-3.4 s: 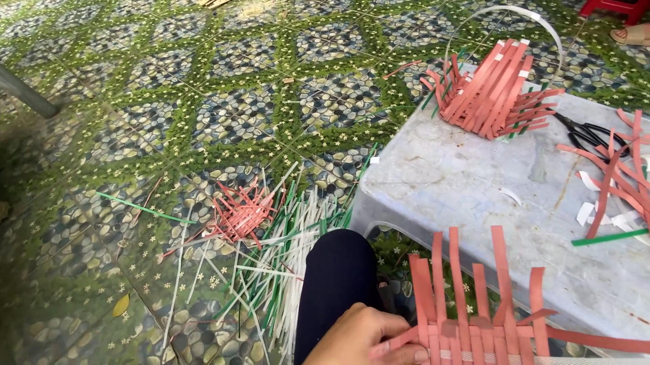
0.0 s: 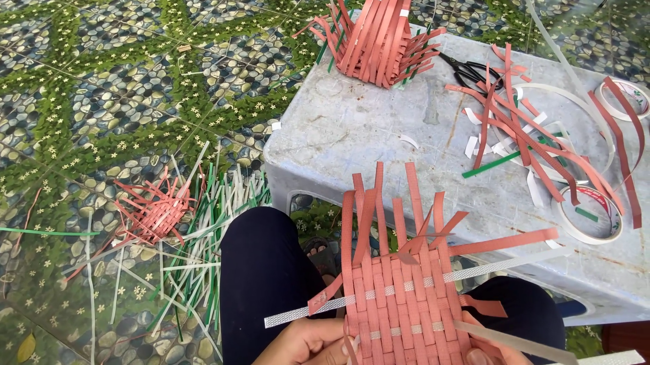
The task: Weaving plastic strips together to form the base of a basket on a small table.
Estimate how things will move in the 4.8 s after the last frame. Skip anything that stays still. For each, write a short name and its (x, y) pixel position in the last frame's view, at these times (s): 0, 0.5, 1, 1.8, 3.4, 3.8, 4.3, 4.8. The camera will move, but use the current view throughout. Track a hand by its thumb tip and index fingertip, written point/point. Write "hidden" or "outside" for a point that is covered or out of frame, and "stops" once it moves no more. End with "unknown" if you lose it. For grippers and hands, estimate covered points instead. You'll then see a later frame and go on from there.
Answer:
flat red woven basket base: (401, 309) (419, 304) (430, 282) (406, 170) (406, 170) (408, 165) stops
left hand: (360, 341)/(390, 329) (366, 337)/(374, 320) (383, 350)/(388, 286) (355, 206)/(350, 180) (407, 212)/(424, 212) (403, 198)/(422, 191) (424, 196)/(439, 193) (416, 202)/(419, 203)

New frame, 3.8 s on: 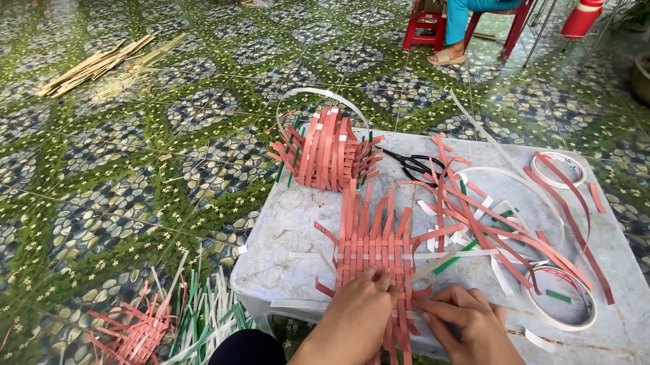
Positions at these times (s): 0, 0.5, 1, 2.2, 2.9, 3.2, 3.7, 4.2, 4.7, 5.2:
flat red woven basket base: (373, 272) (372, 271) (373, 272) (372, 274) (373, 270) (375, 270) (373, 272) (375, 272) (369, 284) (372, 282)
left hand: (375, 308)/(393, 295) (394, 305)/(409, 296) (388, 310)/(393, 309) (382, 309)/(401, 306) (391, 303)/(395, 311) (399, 298)/(403, 304) (402, 310)/(404, 312) (403, 306)/(405, 310) outside/(320, 349) (331, 327)/(334, 312)
right hand: (428, 320)/(414, 308) (429, 321)/(411, 305) (425, 326)/(414, 305) (456, 329)/(456, 322) (470, 313)/(457, 306) (444, 323)/(446, 322) (433, 325)/(431, 320) (444, 322)/(441, 317) unknown

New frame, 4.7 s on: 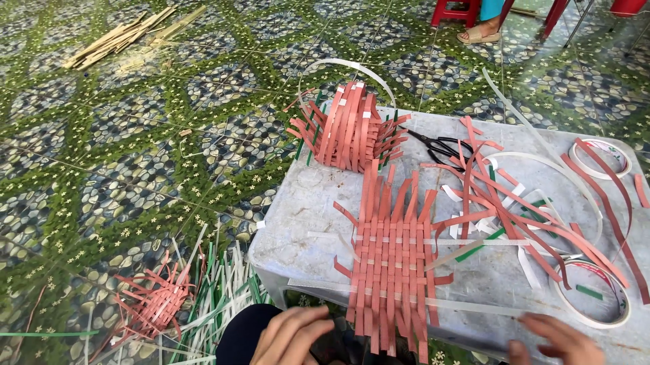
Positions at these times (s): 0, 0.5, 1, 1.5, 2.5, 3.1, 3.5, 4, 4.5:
flat red woven basket base: (393, 266) (392, 263) (394, 271) (400, 268) (342, 240) (341, 245) (330, 238) (323, 236) (345, 242)
left hand: (327, 343)/(340, 325) (349, 305)/(354, 290) (360, 304)/(357, 302) (356, 304)/(355, 292) (276, 245)/(279, 231) (277, 242)/(261, 223) (278, 239)/(250, 208) (290, 249)/(251, 208) (330, 240)/(282, 204)

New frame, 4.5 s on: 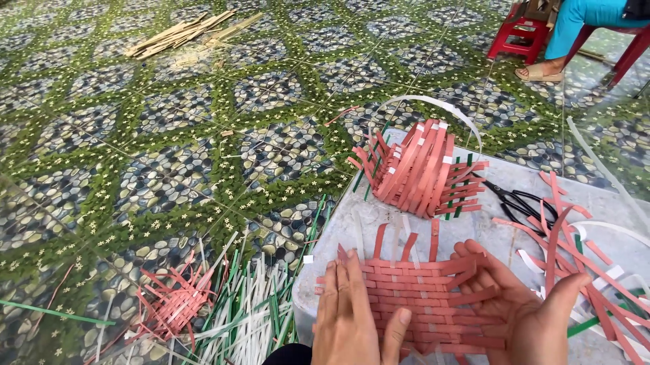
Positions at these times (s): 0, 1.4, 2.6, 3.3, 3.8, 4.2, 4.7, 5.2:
flat red woven basket base: (408, 302) (417, 307) (412, 316) (418, 314) (426, 314) (425, 310) (420, 296) (424, 299)
left hand: (400, 303)/(347, 249) (277, 272)/(314, 246) (285, 291)/(337, 243) (368, 284)/(373, 241) (410, 298)/(394, 251) (414, 296)/(400, 254) (422, 292)/(403, 251) (425, 295)/(402, 252)
right hand: (590, 275)/(466, 247) (608, 329)/(491, 271) (606, 341)/(494, 276) (575, 330)/(479, 255) (501, 307)/(461, 255) (459, 303)/(431, 263) (480, 353)/(437, 263) (453, 338)/(439, 261)

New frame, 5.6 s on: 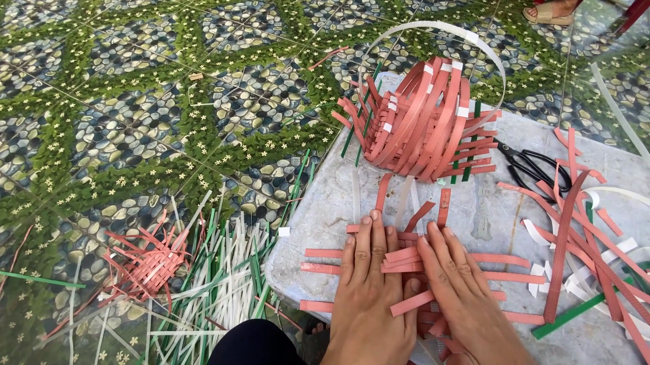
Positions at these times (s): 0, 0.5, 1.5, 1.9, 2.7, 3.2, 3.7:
flat red woven basket base: (411, 279) (423, 281) (425, 292) (428, 295) (423, 294) (425, 302) (424, 301)
left hand: (415, 280)/(396, 227) (415, 280)/(396, 227) (362, 269)/(383, 268) (370, 274)/(402, 274) (374, 277)/(404, 272) (368, 298)/(372, 236) (382, 315)/(354, 221)
right hand: (447, 327)/(421, 241) (488, 341)/(437, 235) (507, 273)/(512, 227) (469, 275)/(482, 227) (488, 280)/(489, 222) (550, 260)/(488, 228) (558, 290)/(491, 220)

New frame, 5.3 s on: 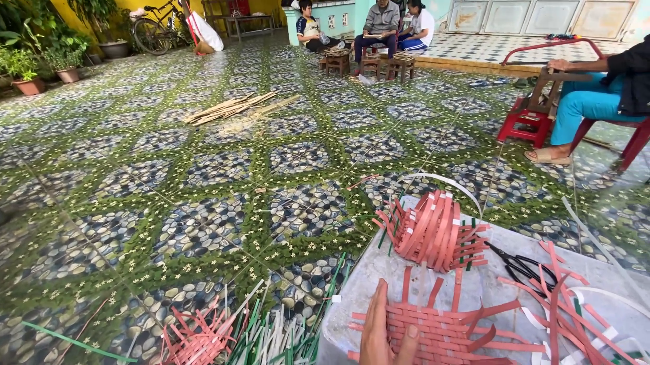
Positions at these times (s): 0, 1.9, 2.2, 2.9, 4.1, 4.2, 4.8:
flat red woven basket base: (432, 337) (436, 346) (437, 341) (434, 320) (439, 335) (439, 336) (429, 334)
left hand: (413, 319)/(382, 282) (402, 315)/(381, 281) (395, 306)/(367, 271) (476, 322)/(470, 315) (481, 314)/(490, 318) (481, 313)/(491, 316) (480, 318)/(501, 319)

